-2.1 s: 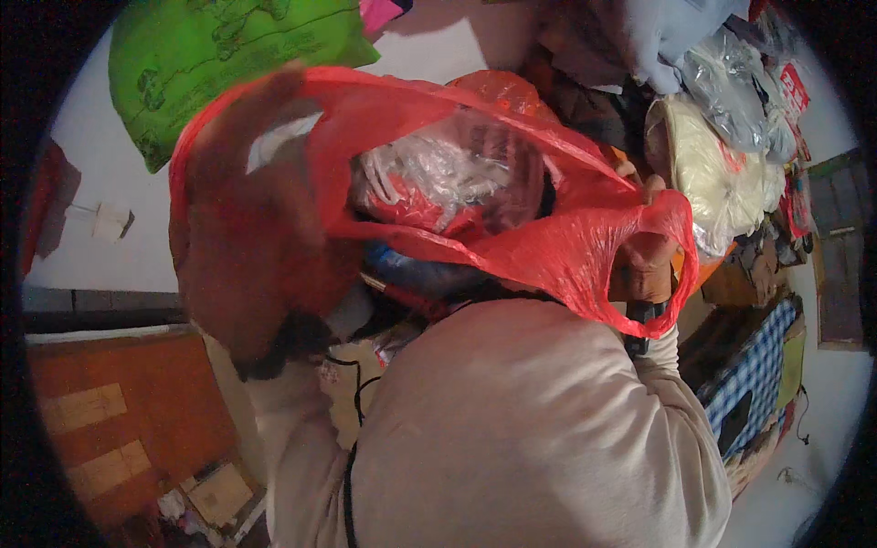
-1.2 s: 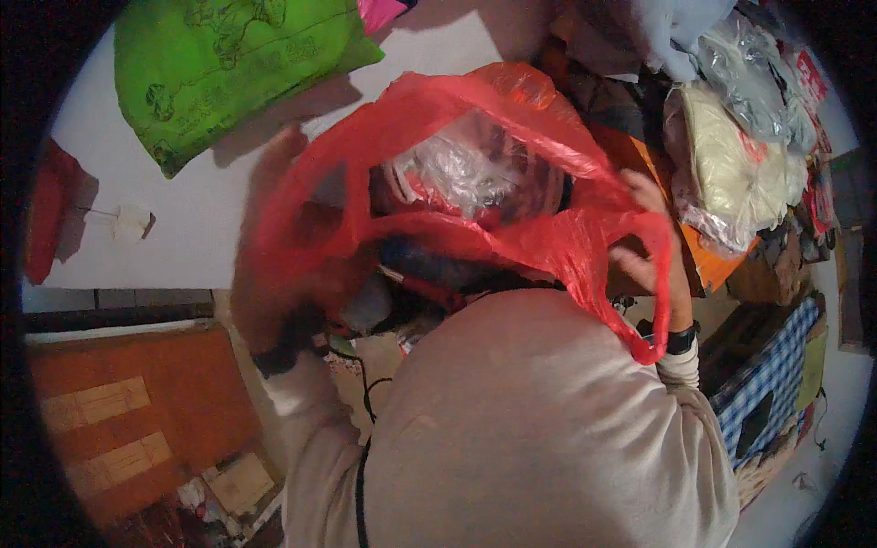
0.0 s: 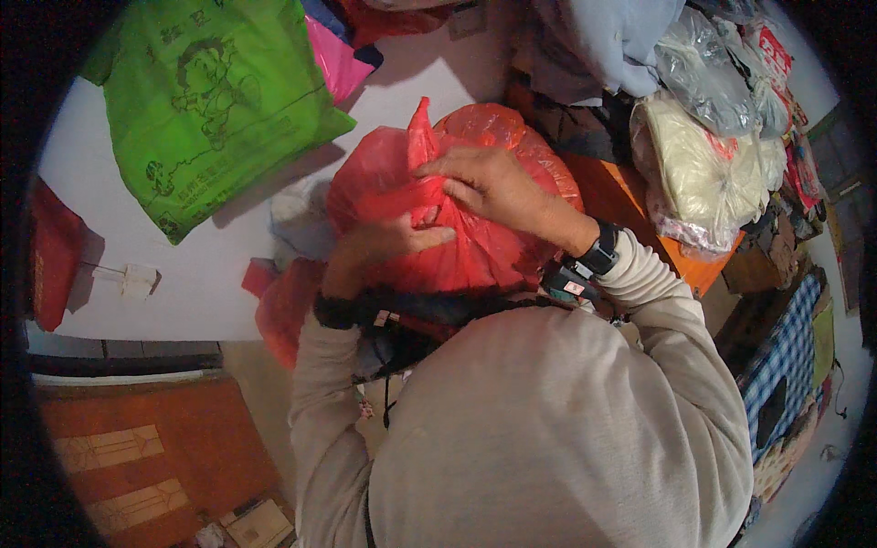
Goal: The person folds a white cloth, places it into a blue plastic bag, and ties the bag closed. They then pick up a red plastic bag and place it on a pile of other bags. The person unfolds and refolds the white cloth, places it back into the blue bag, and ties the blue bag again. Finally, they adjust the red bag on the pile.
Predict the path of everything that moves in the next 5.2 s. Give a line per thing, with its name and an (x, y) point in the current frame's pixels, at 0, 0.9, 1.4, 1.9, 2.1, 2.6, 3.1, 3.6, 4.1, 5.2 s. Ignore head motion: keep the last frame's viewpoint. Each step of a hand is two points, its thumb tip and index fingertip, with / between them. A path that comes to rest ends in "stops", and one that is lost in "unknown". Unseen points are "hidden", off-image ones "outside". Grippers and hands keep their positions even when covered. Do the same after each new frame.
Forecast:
large red plastic bag with handles: (441, 212) (442, 216) (437, 217) (434, 217) (436, 213) (446, 213) (442, 209) (446, 219) (461, 214) (444, 226)
left hand: (426, 246)/(436, 228) (412, 197)/(425, 168) (437, 216)/(443, 201) (445, 204)/(456, 182) (454, 231)/(471, 208) (365, 254)/(375, 247) (425, 225)/(422, 205) (435, 231)/(441, 224) (419, 246)/(425, 228) (421, 256)/(426, 239)
right hand: (447, 188)/(424, 172) (480, 173)/(467, 157) (456, 173)/(452, 177) (460, 184)/(450, 191) (473, 159)/(466, 170) (516, 135)/(513, 152) (469, 259)/(465, 248) (449, 221)/(435, 205) (466, 255)/(459, 254) (449, 202)/(438, 197)

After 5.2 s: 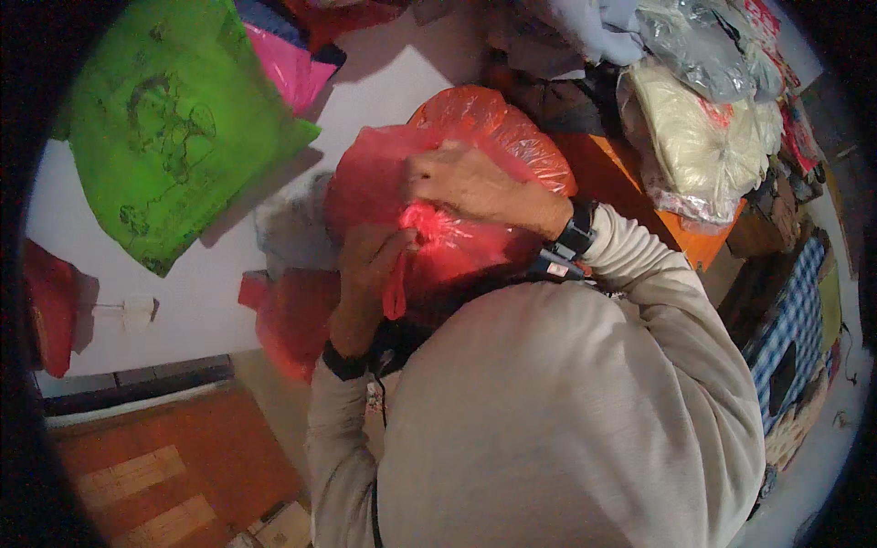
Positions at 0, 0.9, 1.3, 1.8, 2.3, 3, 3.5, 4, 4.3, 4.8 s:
large red plastic bag with handles: (428, 222) (432, 180) (485, 124) (490, 122) (477, 123) stops
blue plastic bag: hidden (435, 260) (435, 260) (435, 260) (435, 260) (435, 260) (420, 239) (438, 231) (420, 239) (426, 230)
smaller dull red plastic bag: (296, 322) (296, 322) (296, 322) (296, 322) (296, 322) (312, 323) stops
left hand: (407, 255)/(409, 238) (402, 260)/(376, 212) (457, 178)/(441, 120) (475, 169)/(448, 117) (463, 189)/(454, 142) (315, 338)/(298, 309) (330, 335)/(304, 312) stops
right hand: (431, 194)/(420, 191) (443, 113)/(436, 92) (487, 49)/(488, 22) (475, 81)/(481, 52) (481, 75)/(481, 42) (462, 225)/(442, 208) (432, 277)/(417, 229) (455, 200)/(443, 175) (445, 227)/(420, 208) (446, 227)/(428, 201)

